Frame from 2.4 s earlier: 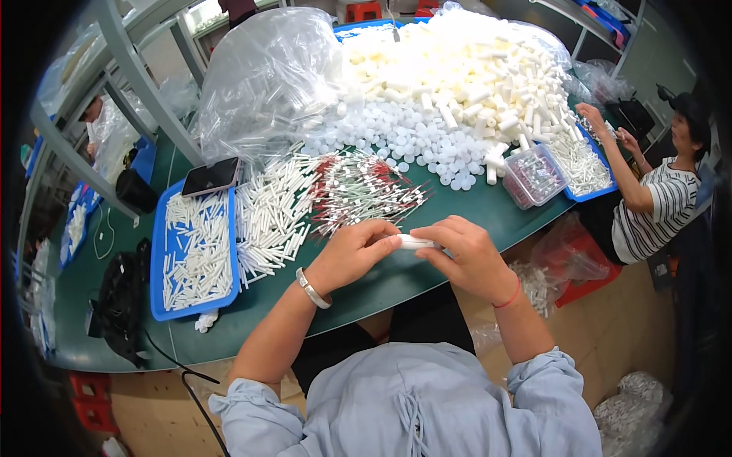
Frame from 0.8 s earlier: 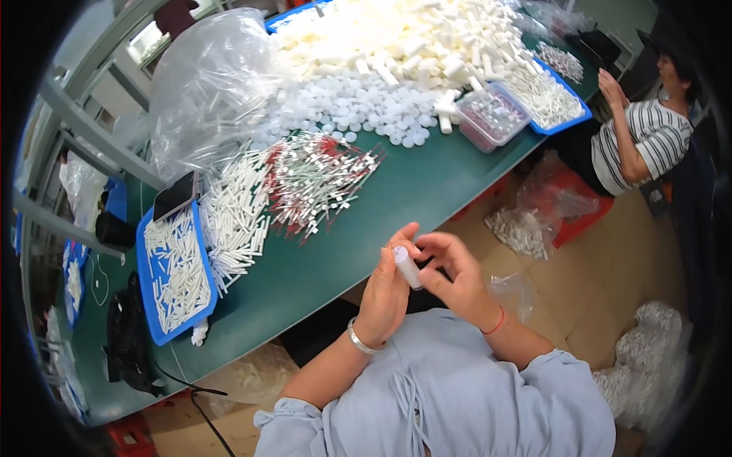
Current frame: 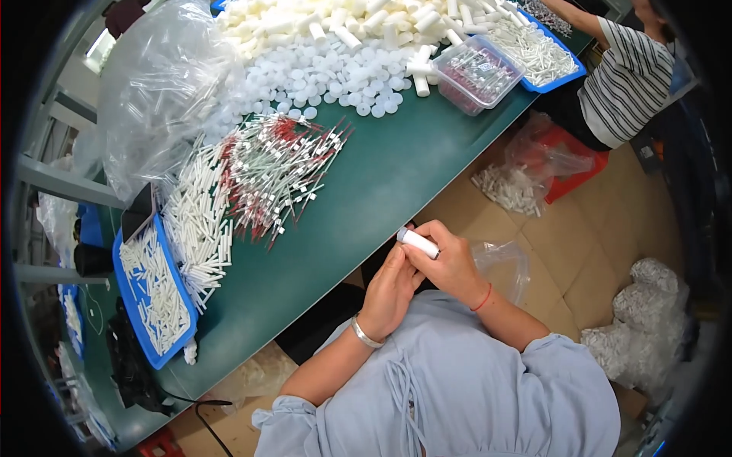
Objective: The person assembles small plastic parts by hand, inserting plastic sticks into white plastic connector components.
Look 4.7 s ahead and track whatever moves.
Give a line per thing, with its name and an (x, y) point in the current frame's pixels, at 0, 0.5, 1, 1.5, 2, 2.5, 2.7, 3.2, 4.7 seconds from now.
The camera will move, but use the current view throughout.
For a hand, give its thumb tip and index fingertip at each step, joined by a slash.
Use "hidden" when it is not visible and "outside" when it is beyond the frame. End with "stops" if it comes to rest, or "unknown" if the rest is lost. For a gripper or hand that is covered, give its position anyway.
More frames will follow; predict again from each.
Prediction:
white plastic cylinder with translucent cap: (419, 243) (412, 248) (410, 234) (413, 236) (414, 244) (429, 274) (440, 286) hidden hidden
left hand: (397, 248)/(417, 230) (392, 244)/(412, 229) (392, 249)/(409, 232) (402, 236)/(418, 225) (400, 234)/(423, 228) (422, 261)/(439, 262) (436, 271)/(448, 280) (402, 260)/(400, 243) (216, 161)/(214, 161)
right hand: (408, 246)/(415, 234) (400, 248)/(412, 241) (414, 234)/(410, 247) (419, 220)/(415, 238) (439, 226)/(419, 242) (439, 295)/(442, 254) (441, 306)/(447, 265) (484, 285)/(490, 263) (295, 119)/(294, 113)

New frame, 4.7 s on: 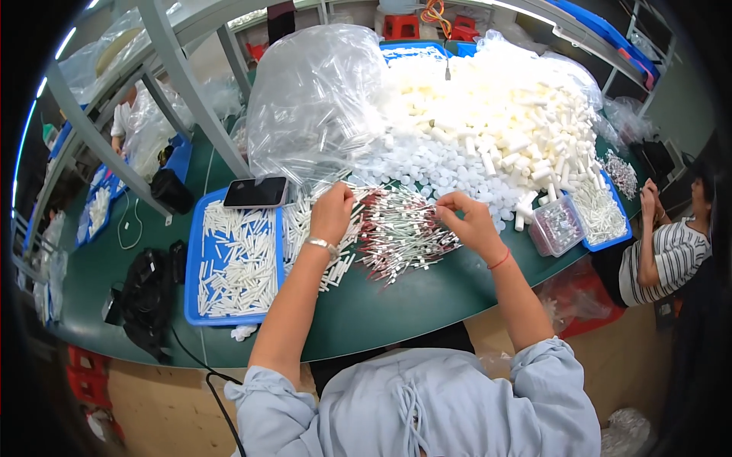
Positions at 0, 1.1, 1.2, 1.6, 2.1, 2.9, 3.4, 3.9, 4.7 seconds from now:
thin white plastic stick: hidden (422, 254) (422, 254) (429, 279) (450, 273) (517, 239) (500, 252) (496, 265) (492, 260)
thin wire with small white connector: hidden (442, 257) (442, 256) (439, 280) (456, 272) (499, 236) (477, 247) (474, 258) (473, 260)
round translucent plastic cap: hidden hidden hidden hidden hidden (459, 201) (456, 246) (455, 257) (466, 260)
left hand: (352, 199)/(349, 198) (423, 259)/(425, 254) (423, 260)/(425, 255) (430, 279)/(429, 273) (446, 276)/(445, 270) (458, 205)/(456, 198) (454, 247)/(459, 236) (451, 256)/(456, 248) (464, 259)/(465, 257)
right hand: (440, 211)/(439, 206) (457, 261)/(455, 256) (458, 261)/(455, 256) (444, 280)/(439, 265) (452, 277)/(449, 252) (504, 241)/(503, 234) (483, 253)/(483, 244) (478, 266)/(482, 258) (478, 263)/(477, 256)

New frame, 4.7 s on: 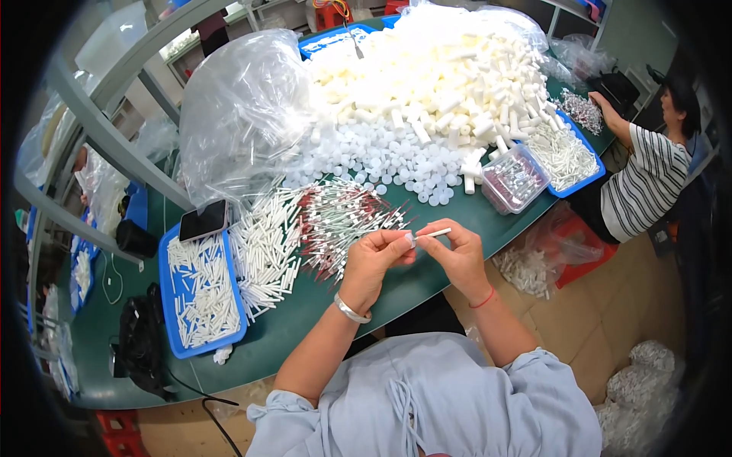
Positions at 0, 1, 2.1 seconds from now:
thin white plastic stick: (438, 233) (468, 201) (390, 257)
thin wire with small white connector: (417, 238) (456, 214) hidden
round translucent plastic cap: (409, 239) (453, 218) hidden
white plastic cylinder: hidden (381, 131) (383, 256)
left hand: (406, 239)/(410, 236) (384, 138)/(379, 129) (382, 255)/(380, 237)
right hand: (423, 239)/(421, 232) (459, 207)/(450, 211) (403, 263)/(385, 239)

